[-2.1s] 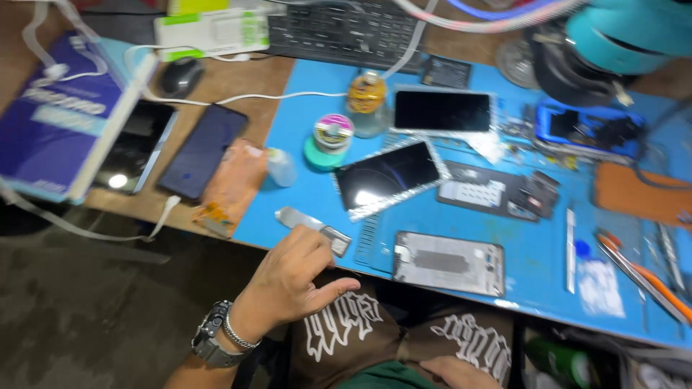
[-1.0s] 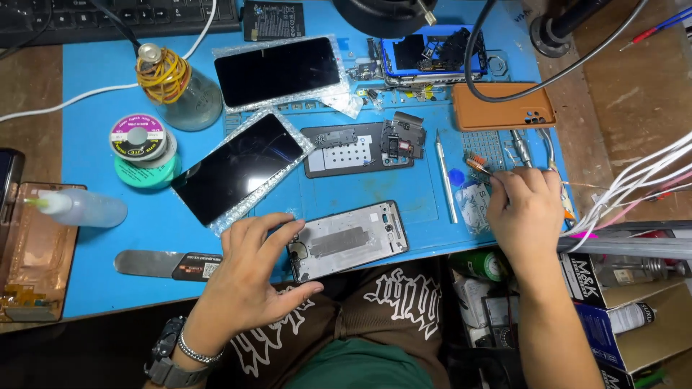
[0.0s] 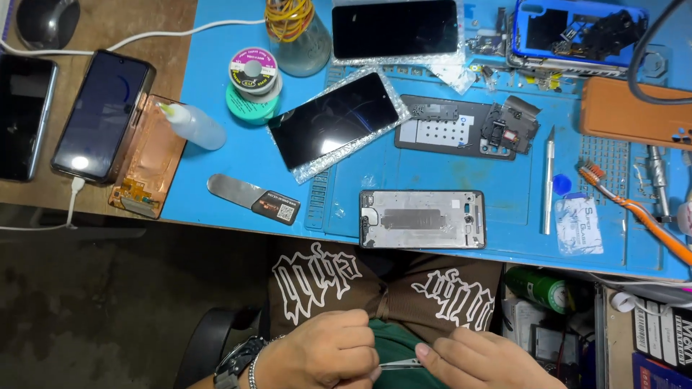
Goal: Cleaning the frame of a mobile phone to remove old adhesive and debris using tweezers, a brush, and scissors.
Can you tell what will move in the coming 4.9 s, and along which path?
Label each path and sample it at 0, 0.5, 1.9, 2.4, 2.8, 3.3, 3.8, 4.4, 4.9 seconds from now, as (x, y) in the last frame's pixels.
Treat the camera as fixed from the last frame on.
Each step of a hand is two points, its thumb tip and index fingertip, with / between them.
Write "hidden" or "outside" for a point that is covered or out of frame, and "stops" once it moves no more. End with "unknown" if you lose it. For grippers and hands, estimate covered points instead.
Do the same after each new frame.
grey phone frame with black rim: (422, 219) (422, 219) (414, 218) (412, 217) (411, 215) (408, 216) (406, 214) (405, 216) (400, 217)
metal tweezers: (402, 364) (503, 277) (508, 234) (509, 233) (502, 229) (504, 228) (488, 222) (437, 208) (421, 207)
left hand: (381, 365)/(354, 373) (232, 284)/(239, 270) (373, 249)/(365, 200) (372, 248)/(364, 197) (370, 246)/(365, 199) (370, 247)/(366, 200) (369, 244)/(359, 212) (368, 249)/(346, 232) (367, 249)/(344, 229)
right hand: (435, 370)/(418, 347) (513, 296)/(515, 271) (526, 246)/(515, 230) (537, 247)/(518, 235) (527, 239)/(508, 224) (523, 238)/(507, 225) (500, 232)/(487, 221) (463, 222)/(449, 212) (448, 222)/(431, 206)

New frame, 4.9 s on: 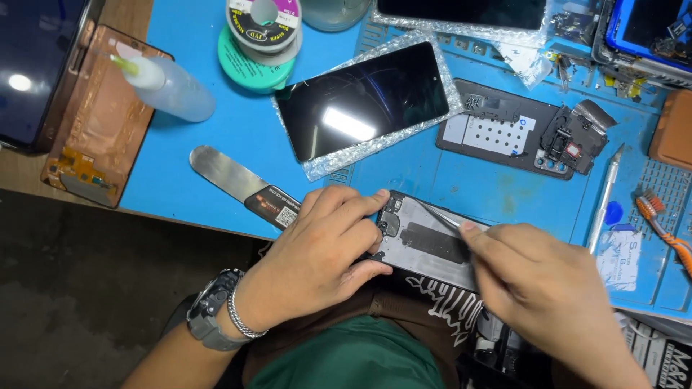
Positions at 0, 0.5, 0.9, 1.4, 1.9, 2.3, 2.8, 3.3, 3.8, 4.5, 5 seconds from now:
grey phone frame with black rim: (437, 244) (432, 243) (442, 244) (453, 244) (452, 242) (454, 242) (452, 244) (449, 241) (432, 234) (443, 239) (450, 245)
metal tweezers: (450, 221) (438, 214) (429, 190) (408, 180) (417, 167) (414, 170) (415, 169) (418, 163) (462, 258) (528, 308) (532, 312)
left hand: (388, 274)/(365, 250) (387, 275)/(371, 244) (391, 270)/(374, 237) (396, 266)/(373, 232) (395, 268)/(370, 233) (396, 268)/(368, 234) (395, 268)/(367, 236) (393, 268)/(366, 236) (369, 259)/(359, 239) (379, 264)/(364, 235) (385, 267)/(369, 236)
right hand: (489, 254)/(471, 231) (468, 243)/(453, 224) (472, 198)/(447, 189) (453, 169)/(417, 160) (451, 174)/(417, 166) (440, 179)/(412, 176) (438, 191)/(407, 179) (440, 180)/(407, 178) (492, 259)/(476, 241) (569, 325)/(549, 309) (577, 337)/(553, 318)

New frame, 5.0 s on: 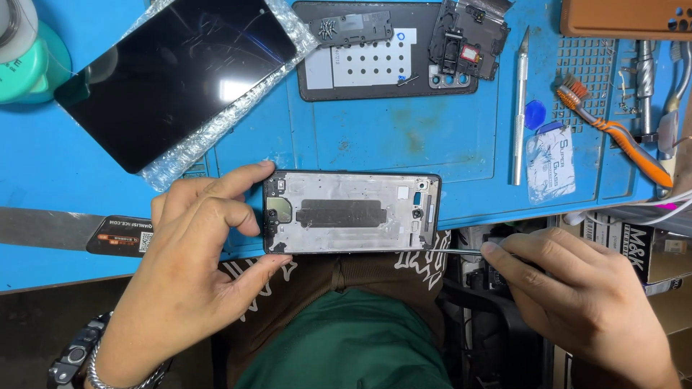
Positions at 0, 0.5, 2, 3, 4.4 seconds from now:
metal tweezers: (468, 252) (456, 259) (386, 260) (314, 257) (292, 282)
left hand: (284, 263)/(246, 239) (288, 262)/(250, 240) (280, 262)/(243, 244) (276, 262)/(241, 243) (268, 283)/(238, 238)
right hand: (519, 263)/(489, 253) (509, 280)/(482, 257) (429, 300)/(406, 271) (365, 293)/(335, 268) (317, 310)/(306, 303)

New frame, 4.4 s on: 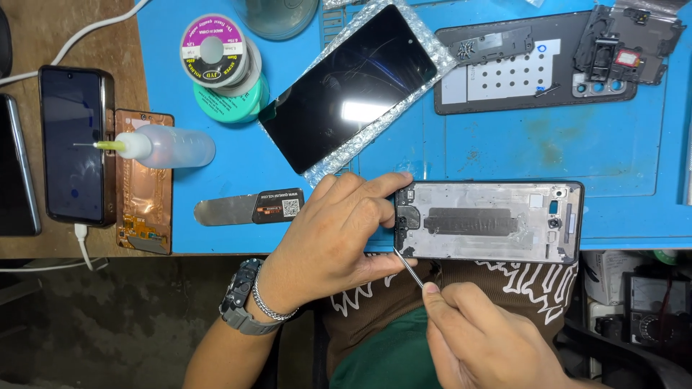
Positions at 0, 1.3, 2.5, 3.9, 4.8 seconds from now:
grey phone frame with black rim: (488, 221) (494, 217) (495, 228) (503, 307) (462, 345)
metal tweezers: (415, 277) (417, 279) outside outside outside
orange toothbrush: outside outside outside outside (539, 291)
left hand: (410, 266)/(381, 227) (409, 268)/(380, 223) (423, 274)/(388, 223) (448, 229)/(582, 259) (422, 268)/(527, 297)
right hand: (440, 306)/(431, 298) (444, 314)/(431, 291) outside outside (551, 274)/(541, 300)

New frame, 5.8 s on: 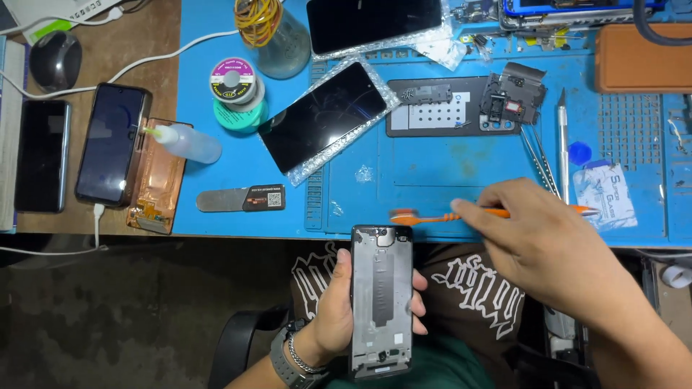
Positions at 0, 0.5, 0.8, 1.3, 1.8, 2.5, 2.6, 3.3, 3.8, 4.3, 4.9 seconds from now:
grey phone frame with black rim: (382, 300) (387, 310) (385, 311) (382, 309) (390, 309) (376, 304) (379, 308) (378, 312) (381, 310) (376, 305) (370, 269)
orange toothbrush: (487, 214) (481, 235) (476, 234) (495, 231) (473, 244) (528, 249) (508, 268) (532, 253) (520, 249) (512, 248) (465, 241)
left hand: (343, 251)/(423, 283) (341, 264)/(412, 257) (342, 263)/(426, 297) (337, 263)/(420, 288) (345, 263)/(427, 283) (329, 261)/(417, 283) (332, 265)/(419, 293) (331, 266)/(421, 289) (334, 266)/(422, 295) (332, 261)/(417, 281) (318, 236)/(406, 234)
right hand: (486, 231)/(453, 208) (489, 252)/(457, 224) (482, 252)/(447, 225) (502, 248)/(470, 223) (482, 261)/(448, 231) (532, 267)/(492, 239) (513, 291)/(473, 260) (522, 268)/(493, 230) (519, 272)/(486, 237) (520, 272)/(481, 235) (497, 261)/(464, 245)

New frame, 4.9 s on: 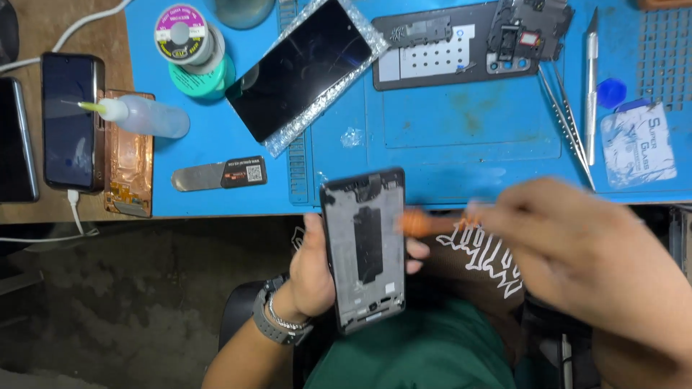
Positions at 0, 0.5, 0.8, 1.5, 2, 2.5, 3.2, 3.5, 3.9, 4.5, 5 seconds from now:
grey phone frame with black rim: (365, 251) (351, 219) (345, 203) (320, 194) (314, 202) (274, 212) (409, 166) (409, 184) (393, 183) (414, 192) (412, 166)
metal tweezers: (566, 124) (566, 124) (566, 124) (566, 124) (566, 124) (566, 124) (616, 98) (611, 118) stops
orange toothbrush: (476, 220) (477, 244) (447, 287) (424, 302) (416, 319) outside outside stops
left hand: (303, 218)/(407, 208) (286, 190)/(398, 186) (269, 180)/(391, 165) (243, 190)/(359, 148) (243, 201)/(348, 151) (229, 243)/(272, 139) (395, 216)/(363, 120) (393, 239)/(370, 140) (376, 226)/(360, 149) (357, 206)/(360, 183) (379, 214)/(357, 130)
right hand: (513, 234)/(475, 217) (514, 259)/(472, 247) (474, 294)/(436, 274) (449, 309)/(415, 291) (428, 310)/(402, 293) outside/(691, 141) (615, 115)/(638, 72) (443, 234)/(445, 143) (394, 217)/(371, 141) (434, 208)/(443, 160) (444, 209)/(453, 113)

